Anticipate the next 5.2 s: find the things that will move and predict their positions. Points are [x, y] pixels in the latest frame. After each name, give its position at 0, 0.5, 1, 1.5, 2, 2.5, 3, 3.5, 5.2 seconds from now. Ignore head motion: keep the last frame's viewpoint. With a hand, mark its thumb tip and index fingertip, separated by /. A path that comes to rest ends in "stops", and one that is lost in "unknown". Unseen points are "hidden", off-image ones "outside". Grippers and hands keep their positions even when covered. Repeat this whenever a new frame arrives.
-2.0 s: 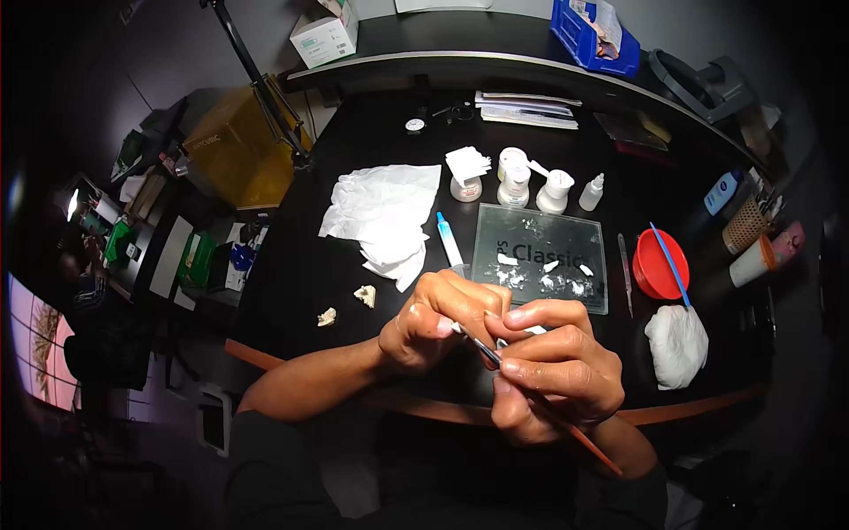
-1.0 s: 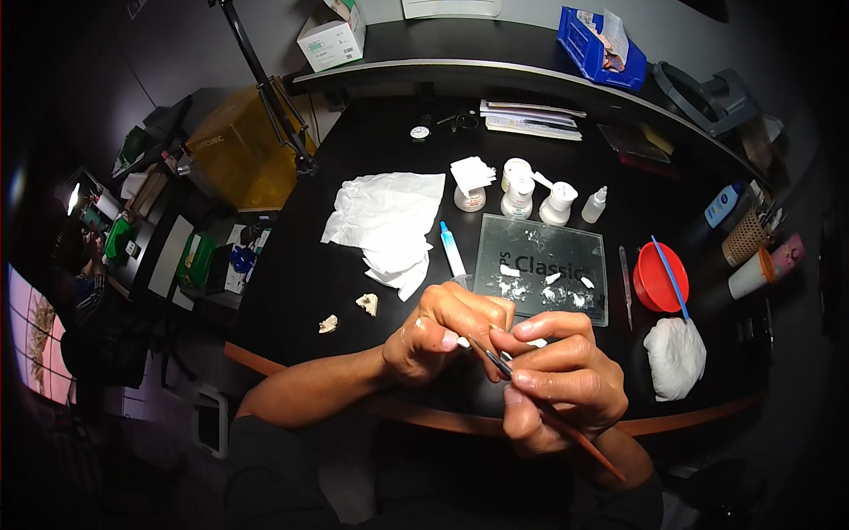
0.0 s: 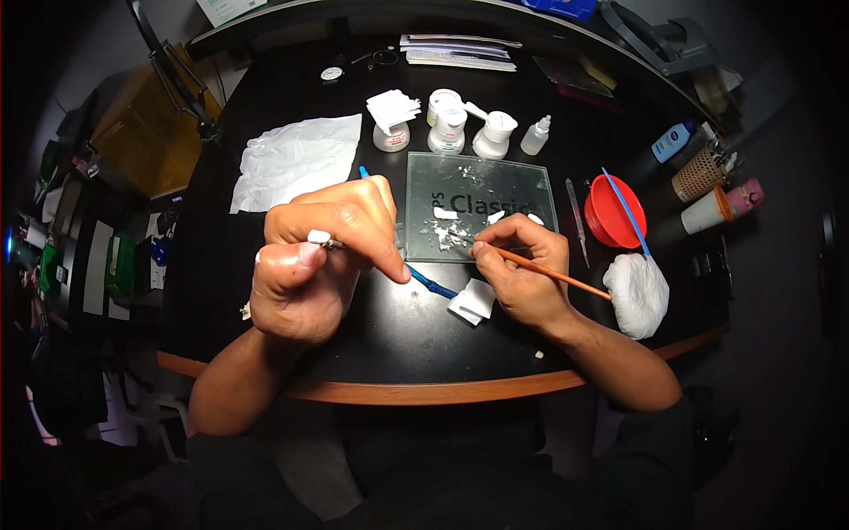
fine brush with orange wooden handle: [531, 265] [531, 264] [527, 261] [569, 310] [526, 366] [521, 369] [520, 365] [517, 372] hidden
white dental crown on metal forceps: [320, 238] [340, 231] [358, 237] [372, 263] [363, 309] [378, 308] [382, 310] [373, 314] [376, 313]
left hand: [303, 264]/[397, 275] [319, 246]/[403, 269] [332, 262]/[410, 269] [351, 282]/[426, 292] [342, 325]/[427, 337] [354, 322]/[433, 334] [359, 328]/[438, 334] [348, 336]/[430, 334] [355, 337]/[433, 329]
right hand: [478, 247]/[481, 247] [481, 247]/[483, 247] [473, 243]/[476, 243] [515, 284]/[515, 265] [455, 346]/[468, 339] [461, 347]/[468, 340] [462, 347]/[471, 334] [453, 352]/[462, 349] unknown

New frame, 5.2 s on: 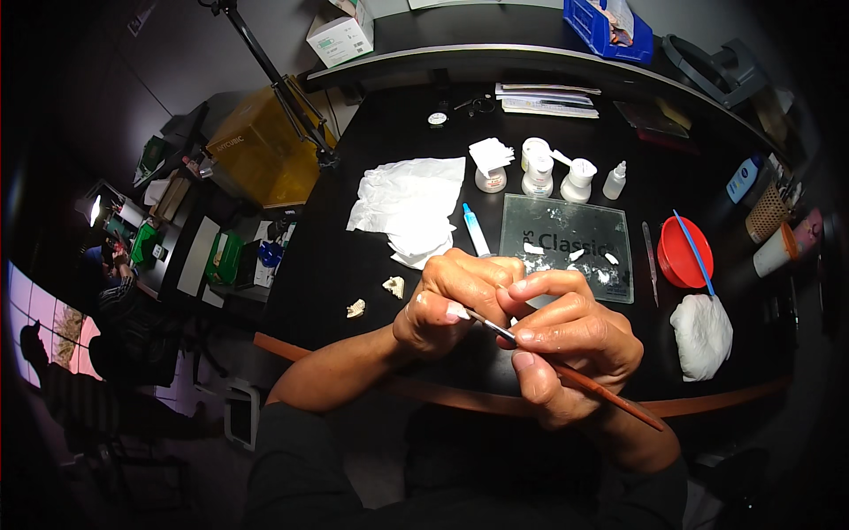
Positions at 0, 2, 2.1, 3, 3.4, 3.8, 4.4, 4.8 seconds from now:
fine brush with orange wooden handle: hidden [565, 374] [565, 374] [565, 377] [553, 387] [558, 385] [545, 397] [559, 386]
white dental crown on metal forceps: [463, 313] [465, 315] [464, 315] [469, 309] [471, 307] [495, 287] [491, 287] [491, 294]
left hand: [444, 324]/[506, 336] [450, 322]/[507, 340] [451, 322]/[507, 340] [448, 321]/[510, 338] [452, 315]/[513, 339] [473, 302]/[512, 339] [464, 296]/[507, 334] [470, 304]/[505, 343]

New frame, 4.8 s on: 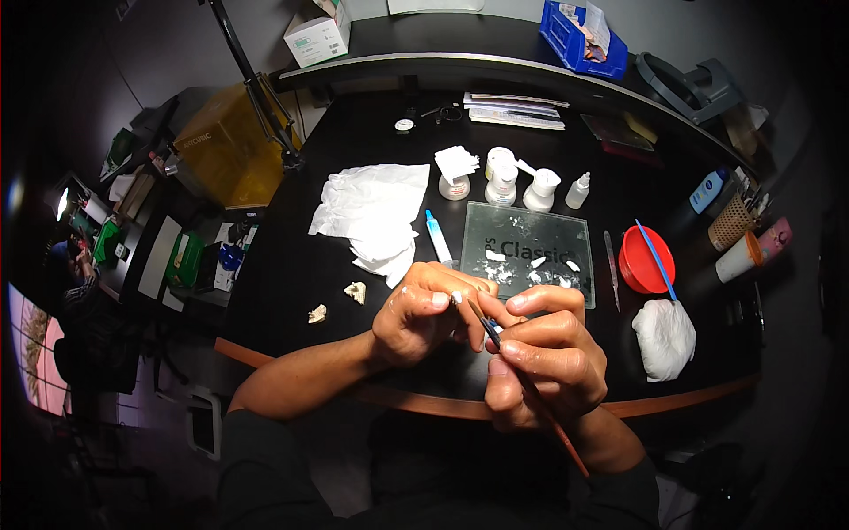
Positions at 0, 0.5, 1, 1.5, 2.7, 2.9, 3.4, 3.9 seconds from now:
fine brush with orange wooden handle: [528, 387] [523, 386] [540, 374] [526, 382] [522, 382] stops
right hand: [490, 351]/[504, 344] [485, 350]/[496, 350] [498, 337]/[518, 330] [489, 347]/[503, 345] [484, 349]/[496, 344] [485, 349]/[497, 343] [485, 349]/[496, 348] [476, 352]/[490, 348]

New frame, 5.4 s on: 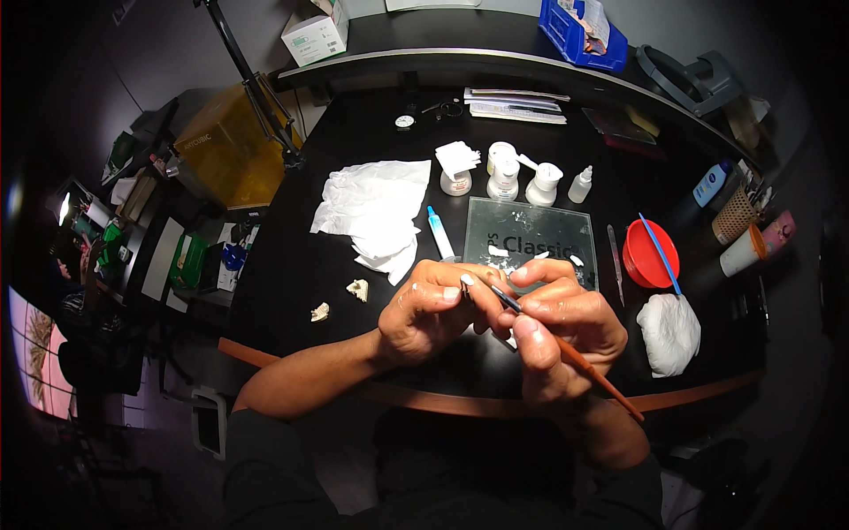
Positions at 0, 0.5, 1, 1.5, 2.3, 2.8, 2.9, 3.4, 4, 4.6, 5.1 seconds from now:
fine brush with orange wooden handle: [564, 348] [591, 310] [567, 352] [560, 356] [563, 360] [560, 363] [560, 363] [560, 361] [563, 362] [557, 382] [639, 303]
white dental crown on metal forceps: [466, 282] [496, 256] [471, 286] [470, 291] [471, 291] [465, 299] [464, 300] [466, 302] [467, 300] [449, 297] [449, 240]
left hand: [439, 301]/[496, 329] [478, 274]/[537, 290] [445, 298]/[517, 307] [443, 305]/[516, 310] [442, 305]/[515, 312] [446, 309]/[514, 325] [444, 309]/[512, 324] [443, 312]/[511, 327] [445, 311]/[516, 326] [428, 296]/[454, 350] [424, 247]/[462, 290]
right hand: [516, 325]/[530, 313] [561, 283]/[568, 276] [524, 326]/[539, 322] [514, 332]/[528, 325] [521, 334]/[532, 330] [516, 340]/[525, 333] [515, 340]/[524, 334] [517, 341]/[527, 334] [522, 342]/[531, 341] [520, 358]/[518, 350] [602, 280]/[607, 275]

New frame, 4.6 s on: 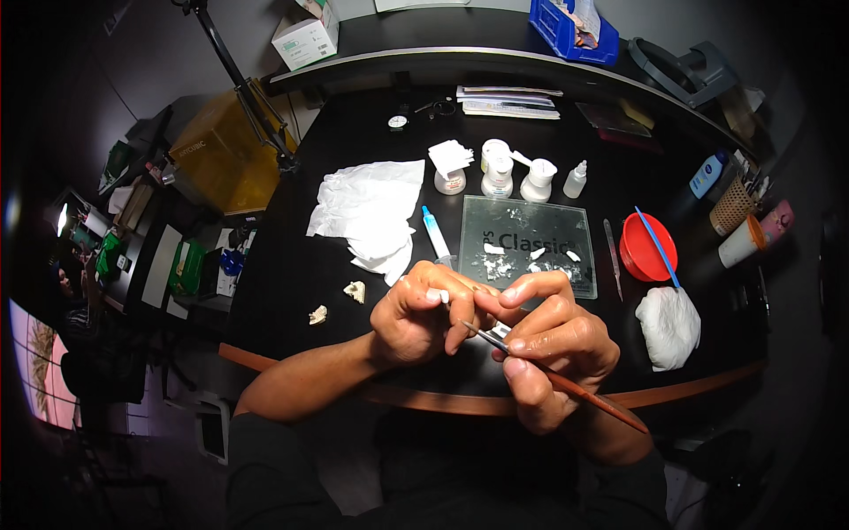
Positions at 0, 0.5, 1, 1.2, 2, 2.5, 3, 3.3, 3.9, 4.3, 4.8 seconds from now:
fine brush with orange wooden handle: [553, 379] [637, 298] [603, 313] [608, 315] [612, 319] [613, 318] [612, 317] [632, 314] [629, 317] [628, 313] [622, 315]
white dental crown on metal forceps: [444, 297] [442, 241] [435, 218] [450, 212] [479, 221] [445, 254] [443, 260] [431, 247] [435, 251] [436, 248] [448, 272]
left hand: [423, 296]/[451, 350] [417, 248]/[457, 290] [413, 225]/[441, 272] [431, 233]/[471, 259] [459, 234]/[488, 262] [419, 254]/[427, 300] [419, 258]/[421, 300] [415, 246]/[418, 291] [418, 249]/[421, 295] [414, 246]/[427, 292] [427, 269]/[433, 312]
right hand: [516, 356]/[514, 348] [598, 275]/[604, 270] [569, 294]/[571, 288] [574, 297]/[577, 292] [575, 297]/[577, 291] [576, 294]/[578, 290] [577, 292]/[580, 288] [596, 285]/[599, 284] [596, 294]/[597, 294] [595, 292]/[596, 292] [590, 290]/[595, 284]

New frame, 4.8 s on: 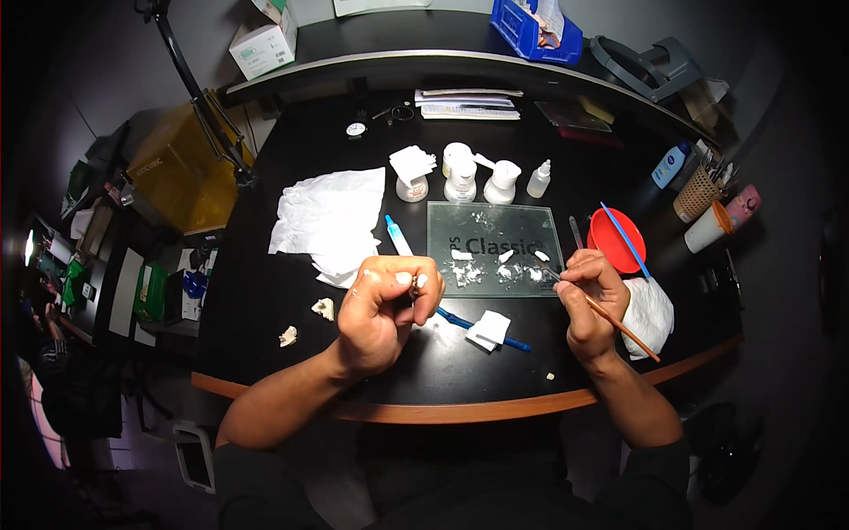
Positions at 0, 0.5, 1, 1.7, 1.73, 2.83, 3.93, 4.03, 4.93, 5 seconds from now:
fine brush with orange wooden handle: [596, 309] [522, 361] [510, 375] stops
white dental crown on metal forceps: [421, 282] [429, 278] [429, 304] stops
left hand: [399, 281]/[407, 324] [403, 287]/[449, 323] [403, 312]/[454, 337] [405, 310]/[456, 337] [404, 311]/[454, 337] [403, 312]/[460, 332] [401, 313]/[468, 321] [402, 314]/[468, 322] stops
right hand: [562, 287]/[566, 281] [477, 328]/[491, 314] [470, 353]/[484, 337] [456, 362]/[474, 351] [455, 362]/[473, 351] [451, 368]/[475, 352] [461, 358]/[478, 353] stops

